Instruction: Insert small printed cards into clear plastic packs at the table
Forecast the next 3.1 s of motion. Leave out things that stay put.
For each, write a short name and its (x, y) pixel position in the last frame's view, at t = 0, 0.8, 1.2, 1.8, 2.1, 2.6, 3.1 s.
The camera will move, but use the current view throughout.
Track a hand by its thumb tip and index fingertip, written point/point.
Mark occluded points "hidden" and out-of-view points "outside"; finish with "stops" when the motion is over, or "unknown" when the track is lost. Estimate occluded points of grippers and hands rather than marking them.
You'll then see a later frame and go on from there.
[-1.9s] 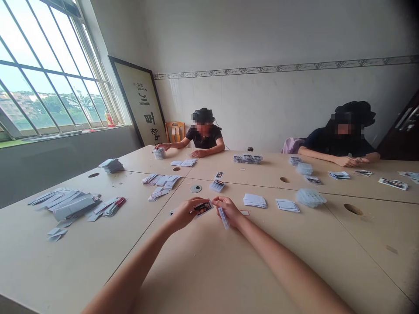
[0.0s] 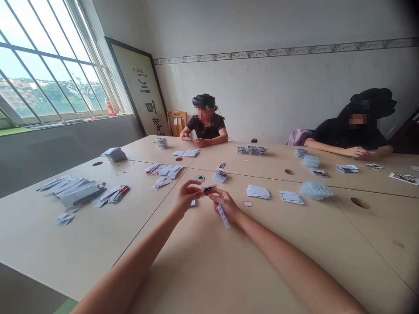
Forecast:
left hand: (207, 191)/(201, 186) (210, 195)/(208, 197) (209, 195)/(209, 198) (211, 195)/(210, 199) (209, 196)/(208, 200) stops
right hand: (209, 195)/(207, 195) (211, 193)/(207, 199) (213, 193)/(208, 199) (214, 195)/(210, 201) (214, 193)/(211, 197) (214, 196)/(213, 198) (213, 197)/(215, 199)

